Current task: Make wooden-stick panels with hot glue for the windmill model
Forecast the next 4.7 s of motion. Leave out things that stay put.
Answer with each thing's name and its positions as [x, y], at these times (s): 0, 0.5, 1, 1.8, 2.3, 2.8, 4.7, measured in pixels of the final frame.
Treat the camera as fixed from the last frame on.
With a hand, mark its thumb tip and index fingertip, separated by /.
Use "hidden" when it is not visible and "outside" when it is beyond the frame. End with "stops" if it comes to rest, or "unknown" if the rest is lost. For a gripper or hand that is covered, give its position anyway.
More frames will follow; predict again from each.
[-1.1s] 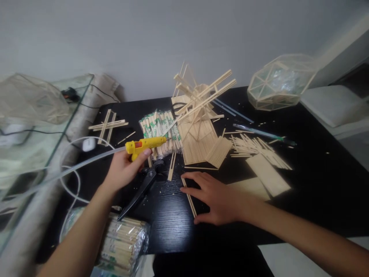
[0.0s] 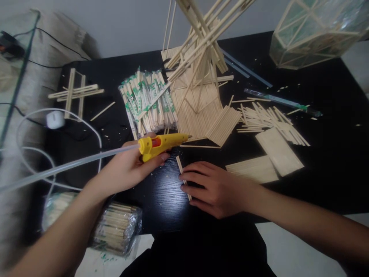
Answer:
yellow hot glue gun: [161, 144] [171, 145] [172, 146] [171, 144] [161, 147] [151, 150] [153, 152]
left hand: [166, 157]/[168, 156] [172, 158]/[176, 154] stops

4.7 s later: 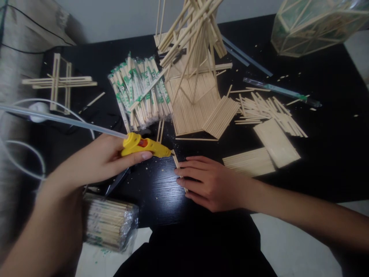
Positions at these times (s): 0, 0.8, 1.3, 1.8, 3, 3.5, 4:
yellow hot glue gun: [146, 145] [146, 145] [143, 142] hidden [168, 137] [165, 136] [163, 134]

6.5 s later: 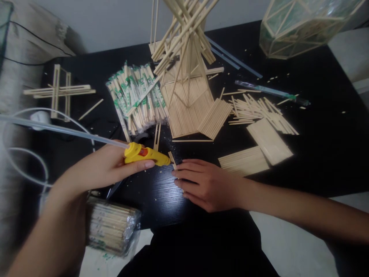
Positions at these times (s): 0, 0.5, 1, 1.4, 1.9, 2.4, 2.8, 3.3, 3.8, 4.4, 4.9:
yellow hot glue gun: [146, 155] [147, 154] [145, 152] [143, 150] [146, 153] [145, 151] [144, 149] [142, 147] [137, 141] [166, 141] [165, 140]

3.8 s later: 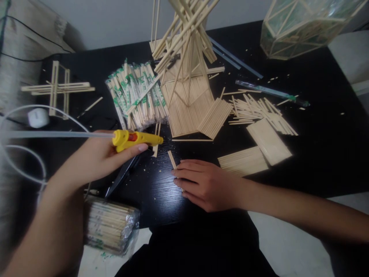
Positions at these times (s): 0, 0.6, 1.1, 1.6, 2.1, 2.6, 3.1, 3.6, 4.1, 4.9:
yellow hot glue gun: [136, 139] [166, 140] [164, 139] [165, 140] [169, 143] stops
left hand: [145, 148]/[144, 144] [167, 149]/[168, 148] [168, 150]/[169, 148] [162, 149]/[165, 144] [166, 151]/[169, 148] [165, 151]/[168, 148] [166, 150]/[165, 148] stops

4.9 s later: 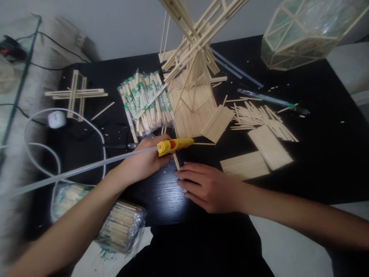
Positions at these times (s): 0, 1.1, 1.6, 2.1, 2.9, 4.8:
yellow hot glue gun: [174, 145] hidden [159, 133] [156, 131] [146, 130] hidden
narrow strip of paired wooden sticks: [180, 173] [180, 175] [182, 176] [184, 174] [179, 162] [181, 162]
right hand: [185, 192]/[176, 184] [186, 197]/[175, 185] [186, 186]/[180, 184] [194, 166]/[181, 158] [195, 158]/[195, 160] [198, 159]/[197, 164]

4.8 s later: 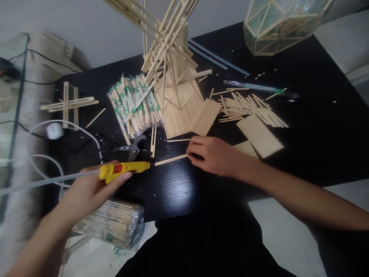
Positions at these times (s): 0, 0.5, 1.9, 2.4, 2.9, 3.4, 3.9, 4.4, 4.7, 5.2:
yellow hot glue gun: hidden [126, 168] [138, 164] [153, 161] [153, 160] [142, 163] [126, 168] [93, 136] [101, 134] [106, 132]

